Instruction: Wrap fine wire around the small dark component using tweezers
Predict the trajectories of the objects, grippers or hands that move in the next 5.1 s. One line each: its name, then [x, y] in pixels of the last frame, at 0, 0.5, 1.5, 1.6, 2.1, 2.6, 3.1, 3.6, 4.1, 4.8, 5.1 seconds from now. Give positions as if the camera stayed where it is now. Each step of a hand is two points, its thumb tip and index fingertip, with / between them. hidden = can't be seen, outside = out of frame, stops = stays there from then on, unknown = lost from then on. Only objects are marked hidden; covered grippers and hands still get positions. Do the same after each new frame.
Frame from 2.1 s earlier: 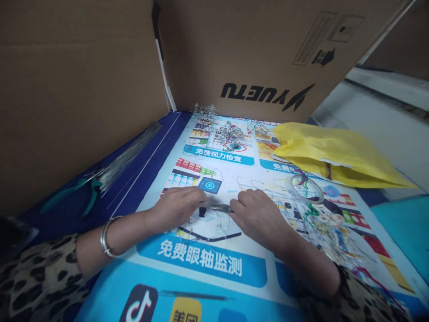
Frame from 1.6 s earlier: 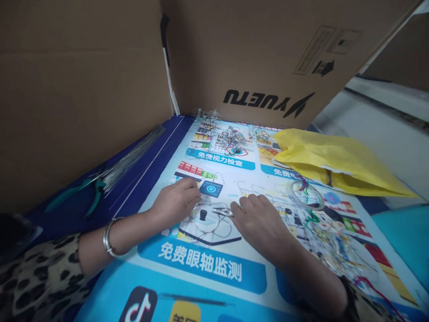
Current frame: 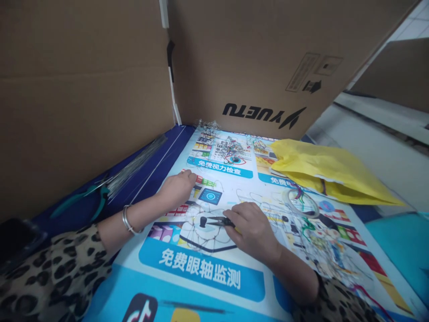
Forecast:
needle-nose pliers with yellow-black handles: [224, 221] [223, 222] [240, 210] [236, 214] [235, 216] [233, 220] [232, 220] [232, 220] [231, 220] [235, 214] [224, 224]
small bent wire piece: hidden hidden [227, 217] [226, 217] [209, 210] [209, 209] [208, 210] [208, 210] [208, 207] [209, 206] [209, 216]
left hand: [190, 183]/[193, 182] [193, 180]/[195, 182] [226, 215]/[219, 220] [226, 215]/[219, 221] [209, 195]/[203, 201] [210, 196]/[205, 200] [210, 198]/[206, 202] [210, 198]/[205, 202] [210, 194]/[203, 200] [212, 193]/[205, 199] [216, 201]/[208, 205]
right hand: [228, 223]/[224, 215] [227, 224]/[223, 216] [232, 217]/[237, 229] [229, 221]/[236, 232] [238, 217]/[238, 207] [239, 221]/[234, 210] [239, 219]/[234, 210] [240, 220]/[234, 212] [231, 223]/[233, 215] [238, 215]/[237, 207] [233, 224]/[226, 214]

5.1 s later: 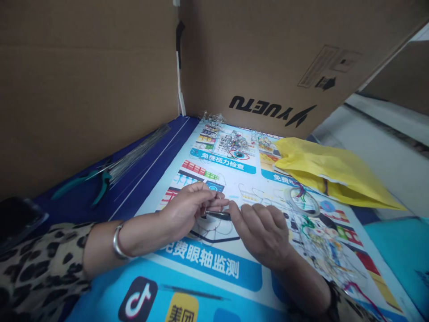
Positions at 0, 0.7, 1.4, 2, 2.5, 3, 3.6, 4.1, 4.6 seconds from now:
needle-nose pliers with yellow-black handles: [227, 216] [225, 217] [226, 218] [227, 221] [232, 217] [236, 209] [237, 206] [230, 207] [230, 207]
round thin wire frame: [212, 229] [212, 229] [212, 229] [212, 229] [212, 229] [212, 229] [211, 218] stops
small bent wire piece: [212, 207] [214, 207] [215, 206] [215, 209] [206, 193] [213, 197] [207, 191] [203, 192] [204, 194]
left hand: [220, 193]/[212, 197] [219, 196]/[212, 201] [220, 197]/[209, 202] [222, 202]/[222, 211] [218, 194]/[218, 202] [220, 199]/[220, 203] [208, 190]/[208, 192] [204, 196]/[200, 198] [206, 197]/[200, 201]
right hand: [236, 217]/[230, 206] [234, 217]/[229, 209] [233, 215]/[230, 211] [225, 226]/[228, 220] [228, 222]/[233, 221] [232, 213]/[237, 212] [235, 208]/[238, 205] [230, 209]/[233, 207] [231, 210]/[233, 207]

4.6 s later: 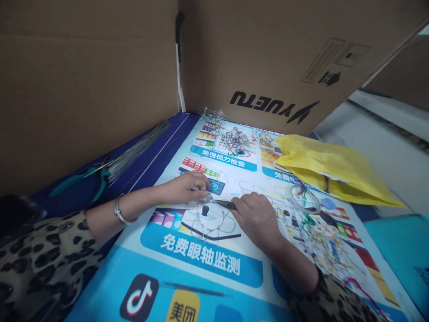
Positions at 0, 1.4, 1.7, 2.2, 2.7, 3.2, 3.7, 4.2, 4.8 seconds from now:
needle-nose pliers with yellow-black handles: [231, 205] [232, 205] [232, 205] [231, 205] [239, 208] [225, 213] stops
small bent wire piece: [205, 191] [208, 197] [213, 198] [213, 201] [215, 200] hidden hidden hidden hidden
left hand: [207, 195]/[201, 198] [207, 199]/[207, 201] [213, 199]/[216, 197] [213, 205]/[212, 206] [212, 203]/[208, 208] [213, 203]/[208, 207] [210, 202]/[207, 206] [206, 203]/[202, 209] [207, 207]/[204, 212]
right hand: [232, 208]/[234, 205] [234, 208]/[235, 204] [234, 208]/[236, 206] [234, 208]/[237, 208] [243, 208]/[241, 205] [235, 214]/[231, 213] [233, 211]/[229, 209] stops

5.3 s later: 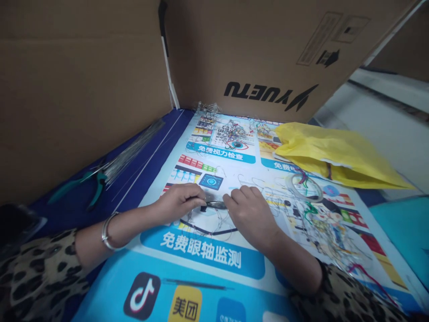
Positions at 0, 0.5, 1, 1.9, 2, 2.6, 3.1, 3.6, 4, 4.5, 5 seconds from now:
needle-nose pliers with yellow-black handles: [222, 206] [221, 207] [221, 207] [223, 208] [224, 209] [223, 209] [222, 210] [220, 210] [233, 210] [240, 215] [238, 213]
left hand: [206, 201]/[205, 205] [207, 204]/[204, 207] [205, 202]/[203, 208] [204, 200]/[200, 205] [204, 201]/[201, 205] [204, 206]/[203, 210] [205, 209]/[203, 212] [205, 208]/[202, 214] [204, 205]/[202, 209] [206, 208]/[204, 213] [210, 208]/[217, 210]
right hand: [230, 203]/[228, 202] [230, 205]/[227, 205] [231, 204]/[229, 207] [232, 205]/[230, 205] [233, 206]/[231, 206] [232, 208]/[230, 205] [231, 207]/[229, 207] [231, 206]/[230, 211] [242, 209]/[241, 213] [251, 213]/[251, 220] [249, 213]/[246, 216]

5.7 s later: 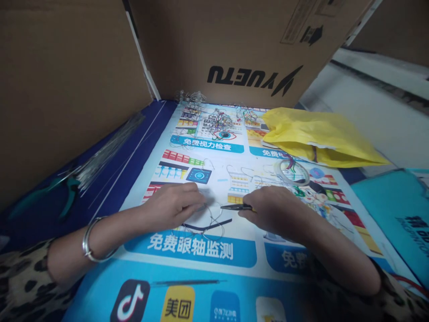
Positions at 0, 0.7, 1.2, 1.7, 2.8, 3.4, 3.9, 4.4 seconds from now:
needle-nose pliers with yellow-black handles: [240, 207] [236, 207] [234, 201] [235, 196] [233, 202] [230, 203] [229, 200] [225, 198]
left hand: [200, 205]/[206, 206] [197, 204]/[208, 203] [199, 207]/[206, 209] [194, 198]/[202, 198] [193, 201]/[194, 203] [194, 202]/[200, 203] [195, 196]/[200, 199] [195, 193]/[196, 198]
right hand: [243, 210]/[250, 210] [239, 211]/[246, 209] [236, 204]/[245, 206] [236, 199]/[244, 200] [236, 205]/[241, 206] [231, 205]/[239, 206] [228, 202]/[237, 205] [228, 200]/[232, 201]

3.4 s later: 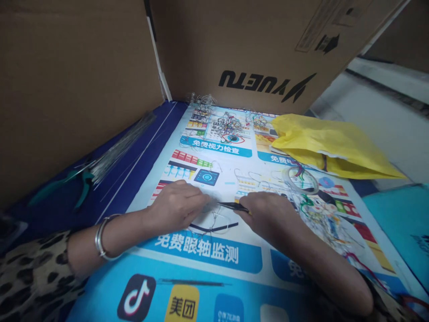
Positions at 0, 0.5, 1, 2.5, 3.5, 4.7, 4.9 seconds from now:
needle-nose pliers with yellow-black handles: [237, 207] [235, 204] [232, 201] [222, 206] [221, 206] [225, 205] [230, 206]
left hand: [202, 203]/[207, 204] [203, 197]/[208, 200] [203, 194]/[204, 199] [199, 196]/[204, 197] stops
right hand: [238, 208]/[245, 211] [235, 206]/[243, 209] [235, 204]/[239, 205] [234, 209]/[231, 211] [231, 208]/[229, 210] [234, 206]/[234, 208] [235, 207]/[236, 208]

